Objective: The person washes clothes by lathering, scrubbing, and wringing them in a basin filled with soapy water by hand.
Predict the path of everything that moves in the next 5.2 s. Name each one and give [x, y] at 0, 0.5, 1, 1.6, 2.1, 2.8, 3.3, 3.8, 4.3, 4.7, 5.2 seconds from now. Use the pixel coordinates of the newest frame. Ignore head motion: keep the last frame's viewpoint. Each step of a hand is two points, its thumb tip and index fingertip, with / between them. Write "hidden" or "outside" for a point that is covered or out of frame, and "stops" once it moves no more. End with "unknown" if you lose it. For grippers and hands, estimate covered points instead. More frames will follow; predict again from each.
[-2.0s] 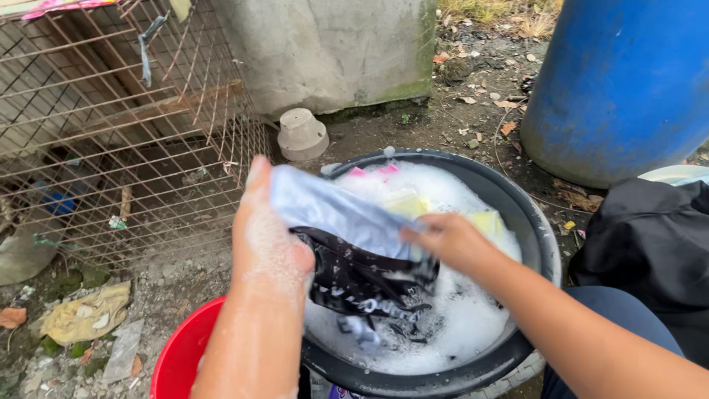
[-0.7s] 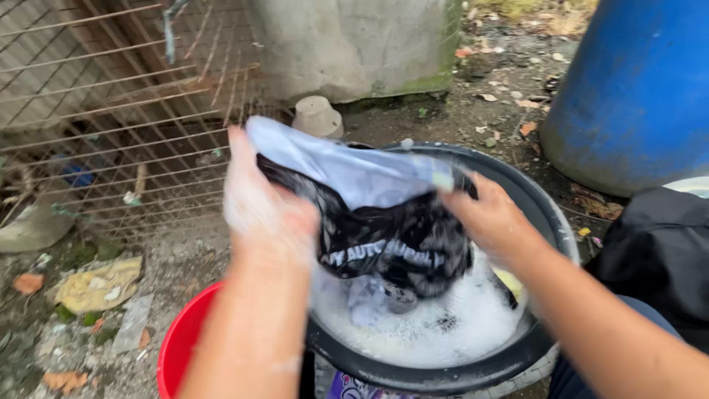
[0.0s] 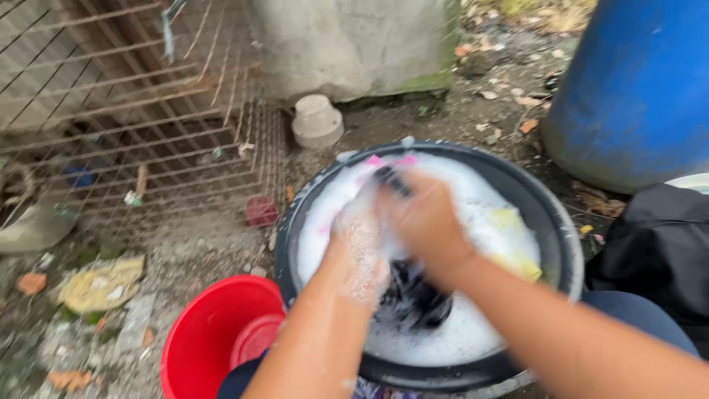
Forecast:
black and light-blue patterned garment: [408, 266] [423, 239] [401, 237] [421, 252] [394, 236] [387, 223] [359, 256] [393, 205] [392, 256] [396, 292] [369, 205]
left hand: [362, 160]/[371, 165] [405, 173]/[399, 160] [407, 121]/[409, 125] [381, 177]/[405, 173] [341, 166]/[360, 173] [335, 177]/[362, 178] [341, 174]/[369, 177] [354, 189]/[381, 186] [365, 172]/[381, 178] [361, 166]/[379, 166] [282, 68]/[299, 73]
right hand: [380, 197]/[377, 199] [439, 139]/[450, 149] [404, 174]/[392, 159] [369, 148]/[363, 134] [433, 145]/[450, 126] [320, 233]/[324, 219] [353, 208]/[349, 204] [328, 233]/[350, 243] [378, 185]/[387, 178] [340, 278]/[303, 239] [422, 210]/[420, 199]

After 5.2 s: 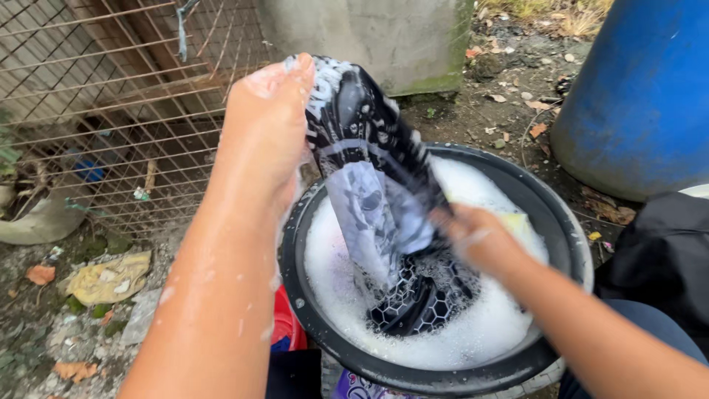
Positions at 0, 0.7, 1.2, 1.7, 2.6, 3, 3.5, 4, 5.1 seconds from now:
black and light-blue patterned garment: [385, 205] [404, 252] [431, 230] [394, 216] [413, 221] [402, 220] [406, 222] [409, 256] [418, 272]
left hand: [310, 67]/[326, 72] [351, 156]/[341, 179] [411, 181]/[375, 156] [327, 145]/[362, 149] [344, 136]/[384, 135] [347, 142]/[323, 130] [367, 131]/[398, 137] [409, 165]/[395, 163] [381, 169]/[415, 168]
right hand: [438, 214]/[435, 202] [400, 271]/[419, 232] [443, 154]/[431, 153] [436, 158]/[414, 159] [442, 167]/[434, 158] [467, 142]/[433, 139] [460, 137]/[413, 145] [375, 195]/[383, 191] [377, 189]/[382, 176]

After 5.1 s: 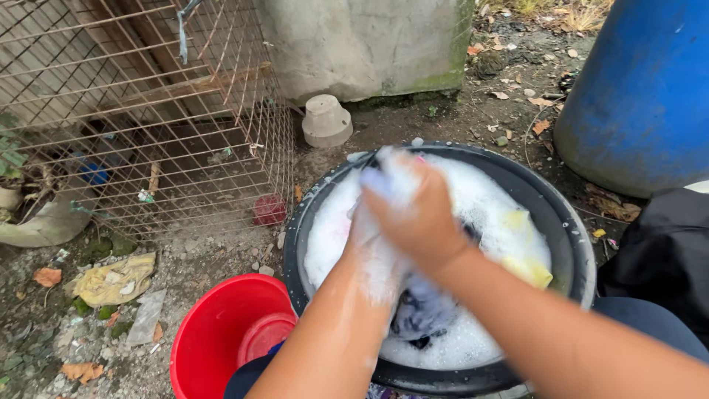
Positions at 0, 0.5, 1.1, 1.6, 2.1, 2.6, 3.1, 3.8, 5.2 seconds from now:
black and light-blue patterned garment: [415, 272] [415, 234] [376, 231] [421, 262] [406, 225] [396, 248] [423, 222] [430, 255] [415, 266]
left hand: [374, 168]/[409, 166] [382, 176]/[399, 177] [255, 135]/[289, 138] [375, 206]/[404, 203] [328, 165]/[358, 172] [374, 159]/[380, 163] [384, 165]/[407, 180] [400, 187]/[420, 198] [387, 160]/[389, 180]
right hand: [370, 189]/[376, 175] [437, 146]/[442, 146] [432, 191]/[416, 198] [397, 170]/[399, 194] [503, 136]/[498, 167] [406, 177]/[399, 163] [496, 124]/[439, 140] [426, 152]/[432, 161] [420, 175]/[401, 195]

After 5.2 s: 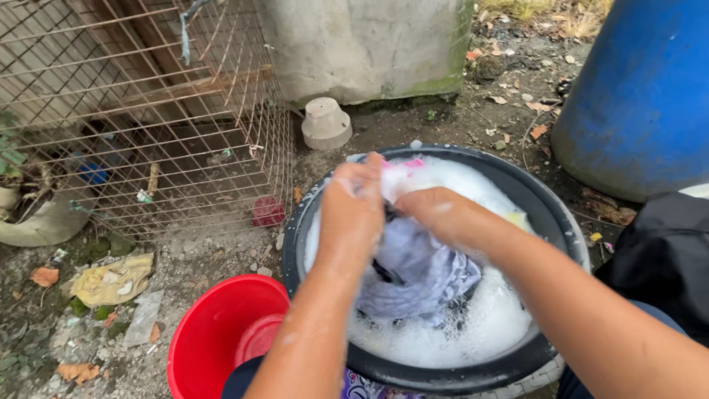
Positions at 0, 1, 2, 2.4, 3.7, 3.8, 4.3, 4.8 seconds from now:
black and light-blue patterned garment: [412, 266] [409, 276] [416, 287] [422, 296] [421, 289] [421, 289] [421, 298] [423, 308]
left hand: [385, 161]/[388, 181] [370, 194]/[401, 196] [387, 159]/[435, 185] [386, 202]/[413, 215] [418, 286]/[397, 297] [417, 287]/[396, 297] [416, 297]/[394, 308] [415, 307]/[394, 317]
right hand: [417, 176]/[399, 197] [357, 218]/[364, 224] [370, 195]/[361, 201] [388, 205]/[396, 228] [432, 294]/[442, 291] [430, 292]/[438, 291] [432, 301]/[439, 302] [433, 310]/[442, 308]

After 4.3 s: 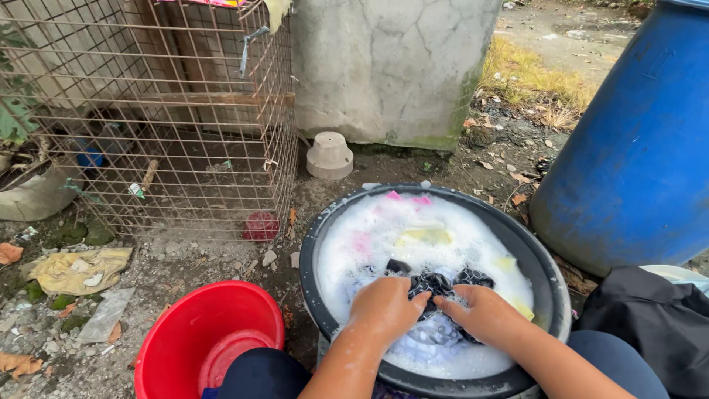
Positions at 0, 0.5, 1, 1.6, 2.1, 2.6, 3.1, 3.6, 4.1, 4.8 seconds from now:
black and light-blue patterned garment: [429, 299] [431, 307] [432, 305] [434, 301] [458, 309] [433, 312] [446, 317] [494, 278] [451, 313] [430, 310]
left hand: [428, 295]/[405, 304] [427, 302]/[405, 312] [429, 300]/[407, 307] [431, 290]/[408, 294] [453, 250]/[448, 251] [458, 260]/[468, 266] [425, 268]/[440, 270] [452, 259]/[448, 284] [449, 250]/[463, 259] [398, 275]/[412, 283]
right hand: [438, 304]/[442, 308] [439, 310]/[445, 312] [440, 312]/[447, 311] [442, 304]/[449, 304] [468, 275]/[462, 273] [449, 253]/[443, 261] [451, 267]/[464, 267] [575, 164]/[546, 174] [443, 236]/[442, 253] [453, 261]/[449, 275]

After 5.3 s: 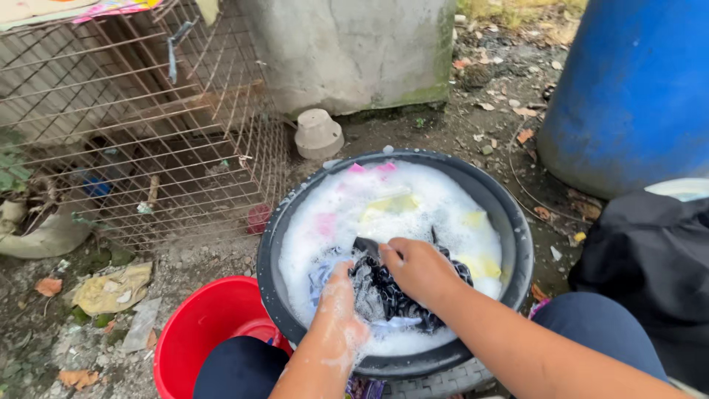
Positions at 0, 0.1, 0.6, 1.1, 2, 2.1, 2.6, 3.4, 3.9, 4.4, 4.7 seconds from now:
black and light-blue patterned garment: [382, 288] [381, 281] [394, 252] [396, 254] [451, 222] [423, 227] [402, 253] [413, 255] [422, 218] [408, 249] [434, 248]
left hand: [353, 261]/[374, 262] [357, 251]/[380, 251] [344, 208]/[367, 213] [383, 174]/[399, 187] [420, 211]/[413, 228] [419, 211]/[418, 229] [376, 209]/[407, 207] [385, 179]/[395, 194] [417, 163]/[422, 160] [390, 192]/[422, 189] [404, 172]/[418, 184]
right hand: [382, 247]/[386, 256] [385, 242]/[389, 251] [376, 248]/[383, 235] [367, 179]/[382, 201] [482, 109]/[459, 132] [491, 122]/[449, 148] [360, 239]/[360, 238] [406, 193]/[410, 196] [480, 116]/[438, 134] [367, 253]/[370, 250] [443, 160]/[440, 173]

